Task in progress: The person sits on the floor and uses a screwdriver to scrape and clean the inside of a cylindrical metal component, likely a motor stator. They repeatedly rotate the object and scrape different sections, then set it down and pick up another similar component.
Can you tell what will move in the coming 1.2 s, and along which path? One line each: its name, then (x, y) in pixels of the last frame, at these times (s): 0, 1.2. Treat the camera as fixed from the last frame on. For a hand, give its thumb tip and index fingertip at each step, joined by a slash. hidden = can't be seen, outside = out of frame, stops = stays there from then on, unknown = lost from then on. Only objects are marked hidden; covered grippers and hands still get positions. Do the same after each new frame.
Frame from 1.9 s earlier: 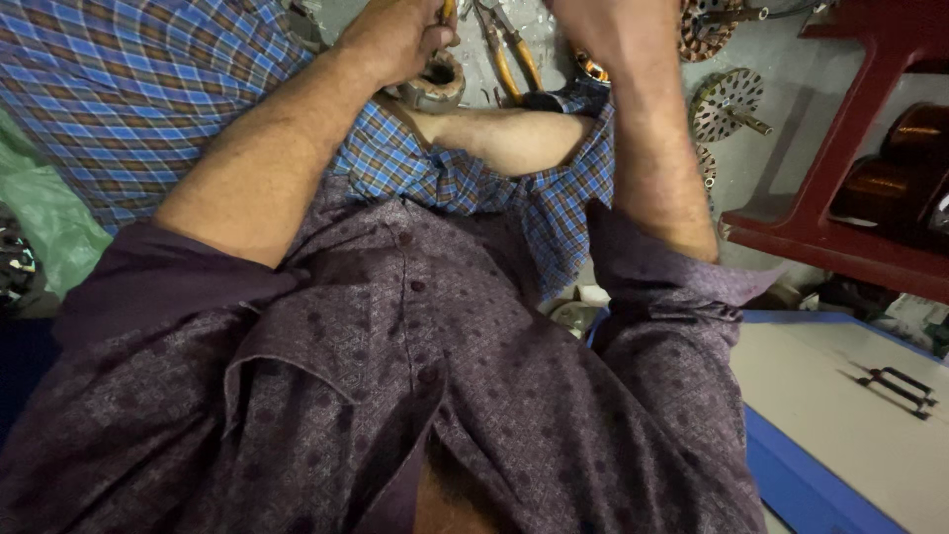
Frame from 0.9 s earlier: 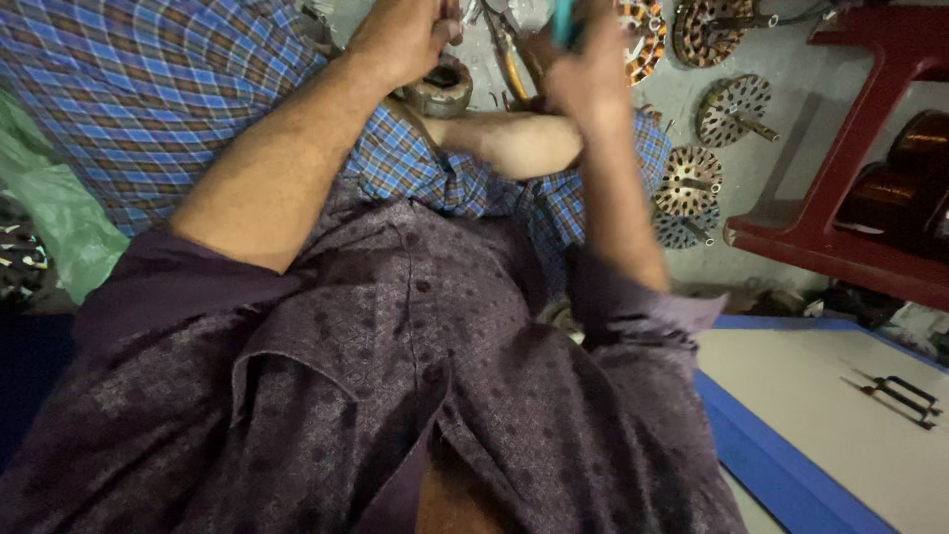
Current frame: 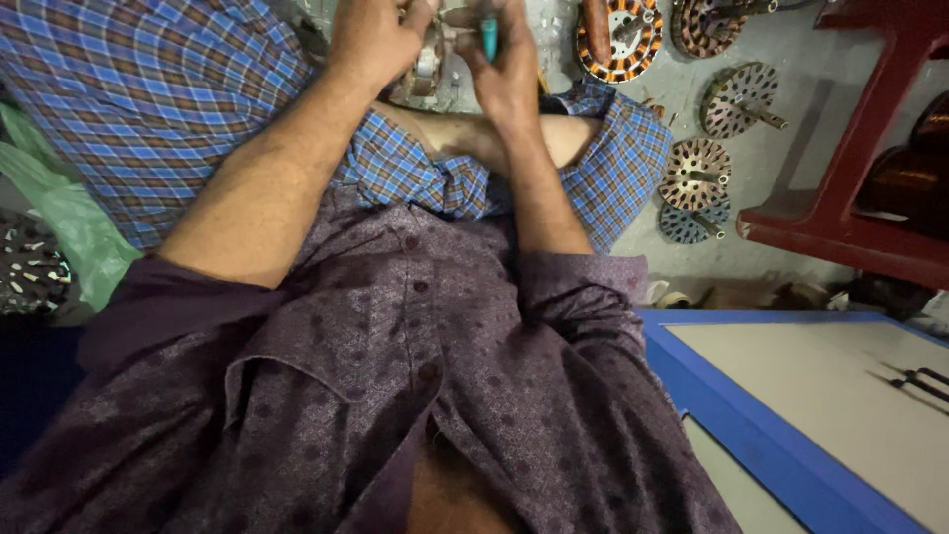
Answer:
cylindrical metal motor stator: (420, 65) (446, 72)
teal-handled pliers: (488, 30) (555, 26)
left hand: outside (453, 115)/(424, 9)
right hand: (458, 36)/outside (521, 16)/outside

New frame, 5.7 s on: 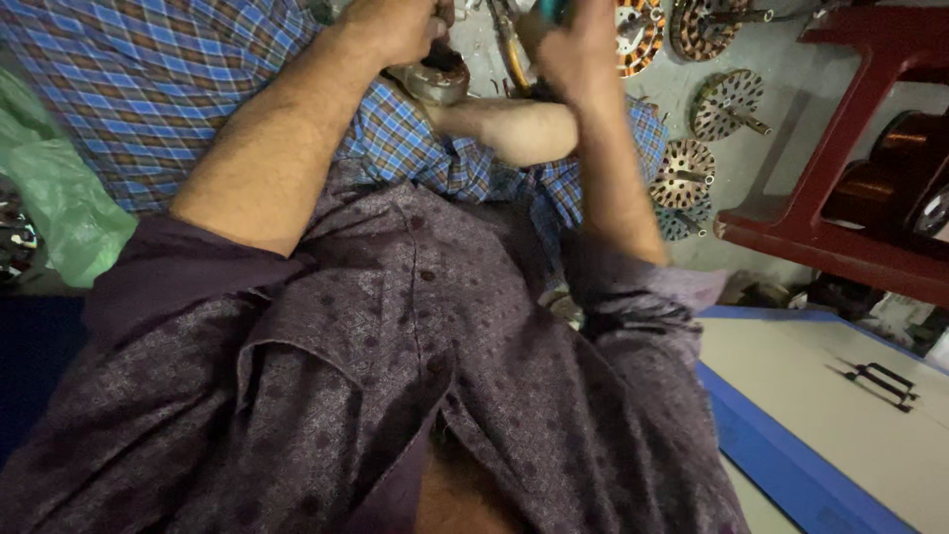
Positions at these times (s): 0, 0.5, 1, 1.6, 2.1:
teal-handled pliers: (550, 9) (493, 47) (527, 24) (493, 30) (498, 22)
right hand: (521, 42)/(528, 5) (457, 82)/(491, 31) (494, 41)/outside (465, 63)/(492, 15) (471, 41)/(508, 1)

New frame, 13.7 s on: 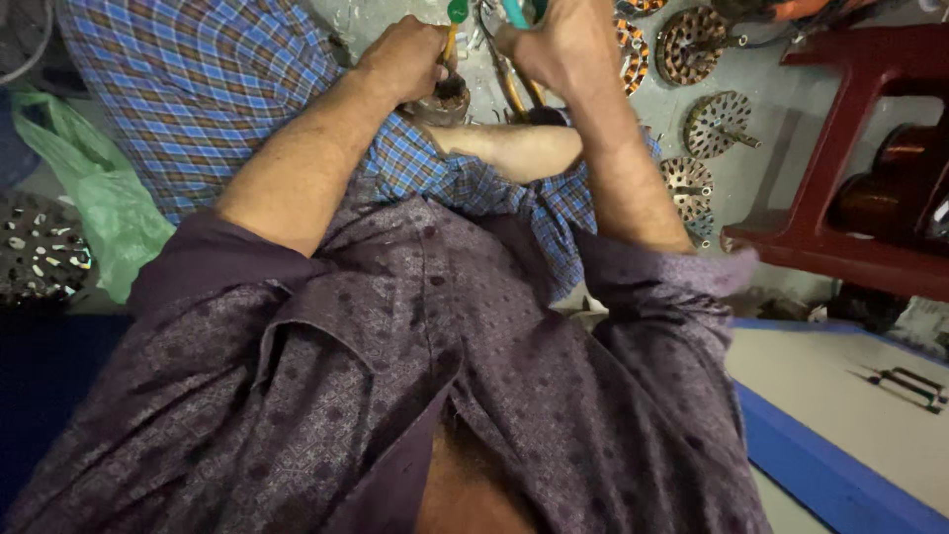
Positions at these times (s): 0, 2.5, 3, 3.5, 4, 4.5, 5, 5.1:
cylindrical metal motor stator: (440, 101) (450, 41) (454, 42) (449, 52) stops
yellow and green screwdriver: (451, 39) hidden hidden hidden outside stops

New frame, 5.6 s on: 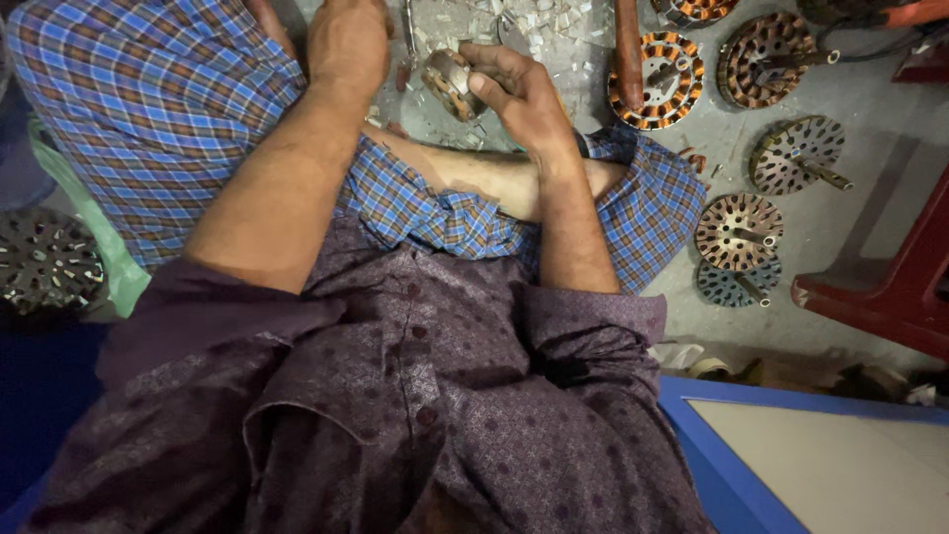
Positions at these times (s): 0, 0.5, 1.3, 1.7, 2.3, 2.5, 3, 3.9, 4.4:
cylindrical metal motor stator: (452, 85) (453, 83) (453, 83) (433, 115) (455, 121) (453, 122) (462, 108) (471, 76) (452, 110)
left hand: (371, 27)/(379, 24) (375, 29)/(377, 27) (386, 25)/(386, 15) (421, 101)/(419, 79) (440, 94)/(447, 80) (440, 93)/(448, 81) (447, 86)/(452, 77) (438, 25)/(465, 50) (446, 80)/(450, 67)
right hand: (470, 82)/(463, 49) (470, 81)/(464, 48) (468, 82)/(463, 49) (455, 129)/(443, 68) (503, 117)/(490, 108) (505, 122)/(491, 113) (503, 104)/(499, 85) (526, 100)/(531, 67) (502, 121)/(496, 104)

